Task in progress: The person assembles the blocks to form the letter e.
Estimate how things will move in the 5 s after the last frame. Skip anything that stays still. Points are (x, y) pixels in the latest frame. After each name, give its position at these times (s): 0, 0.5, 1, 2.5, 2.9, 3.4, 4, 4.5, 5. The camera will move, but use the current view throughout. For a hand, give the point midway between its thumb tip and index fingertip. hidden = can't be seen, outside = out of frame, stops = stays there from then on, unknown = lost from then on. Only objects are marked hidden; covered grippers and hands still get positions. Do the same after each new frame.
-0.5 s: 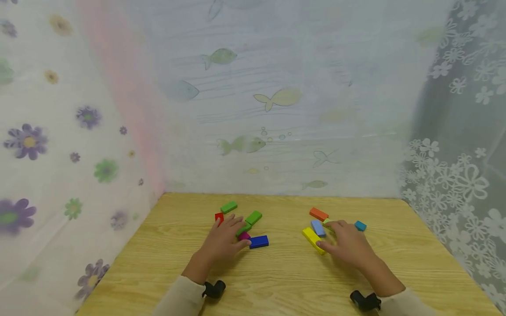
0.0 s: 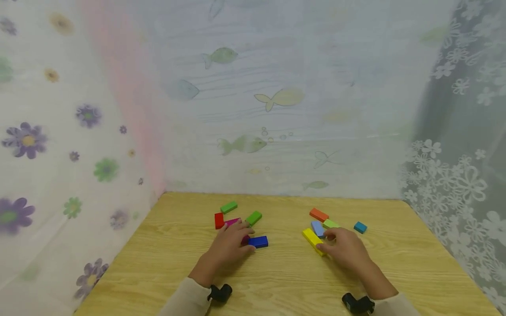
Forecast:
dark blue block: (259, 241) (258, 241) (259, 244) (265, 254) (266, 256) (268, 258) stops
long yellow block: (315, 241) (315, 241) (313, 242) (300, 256) (297, 258) (296, 260) stops
left hand: (252, 240) (252, 243) (252, 244) (259, 254) (260, 257) (262, 258) (263, 259) (263, 262) (262, 263)
right hand: (315, 240) (313, 246) (313, 247) (300, 256) (298, 258) (297, 261) (296, 261) stops

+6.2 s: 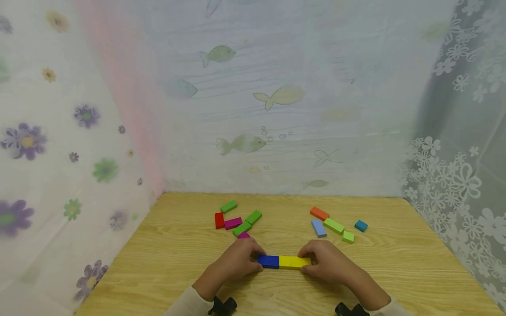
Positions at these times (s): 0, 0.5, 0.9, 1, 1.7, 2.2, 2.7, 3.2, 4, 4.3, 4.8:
light blue block: (319, 228) (319, 228) (319, 228) (319, 228) (319, 228) (319, 228) (318, 228) (315, 232) (310, 243) stops
right hand: (295, 264) (301, 246) (318, 229) (319, 228) (316, 231) (317, 233) (318, 232) (314, 236) (308, 248) (308, 251) (309, 252)

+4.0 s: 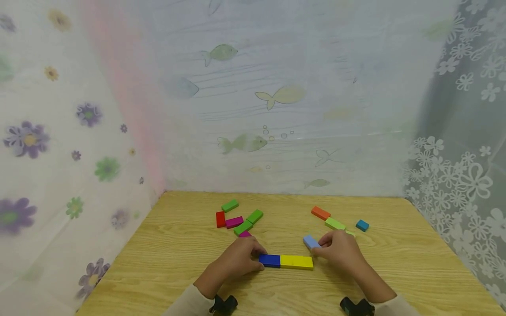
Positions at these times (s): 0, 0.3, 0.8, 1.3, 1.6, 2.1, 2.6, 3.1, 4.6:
right hand: (311, 248) (310, 251) (311, 252) (311, 253) (311, 253) (310, 254) (309, 254) (309, 254) (336, 219)

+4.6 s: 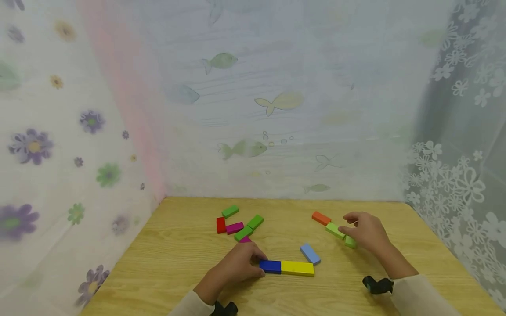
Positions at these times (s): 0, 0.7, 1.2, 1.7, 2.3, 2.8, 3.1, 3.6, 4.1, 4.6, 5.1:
long lime green block: (336, 230) (336, 230) (336, 230) (336, 230) (335, 230) (336, 230) (336, 228) (331, 224) (322, 220) (309, 224) (299, 230)
right hand: (336, 223) (343, 225) (341, 228) (339, 230) (338, 233) (339, 233) (338, 231) (333, 226) (325, 224) (313, 227) (302, 234)

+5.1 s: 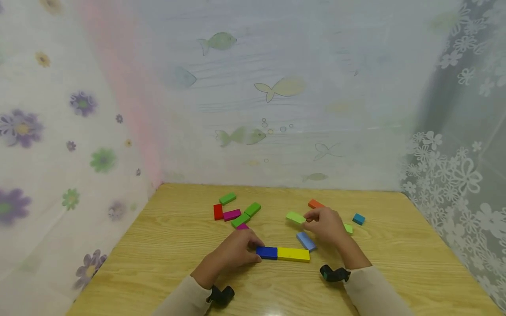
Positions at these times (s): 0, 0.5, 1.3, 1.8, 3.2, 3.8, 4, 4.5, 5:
long lime green block: (296, 219) (290, 223) (288, 227) stops
right hand: (298, 222) (292, 226) (290, 229) stops

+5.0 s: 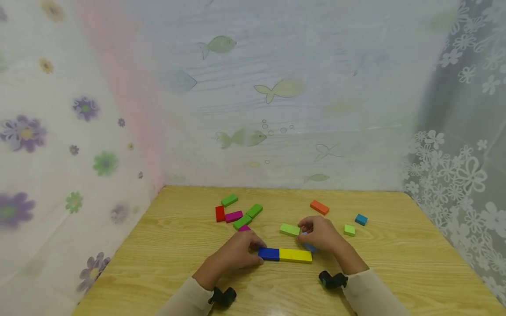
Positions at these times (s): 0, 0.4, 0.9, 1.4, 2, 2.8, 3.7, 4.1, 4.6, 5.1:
green block: (255, 211) (255, 211) (255, 211) (255, 211) (255, 209) (262, 207) (266, 218) (267, 221) (269, 224) (271, 226)
left hand: (262, 255) (264, 251) (261, 231) (255, 210) (252, 211) (260, 208) (264, 219) (264, 221) (266, 225) (268, 226)

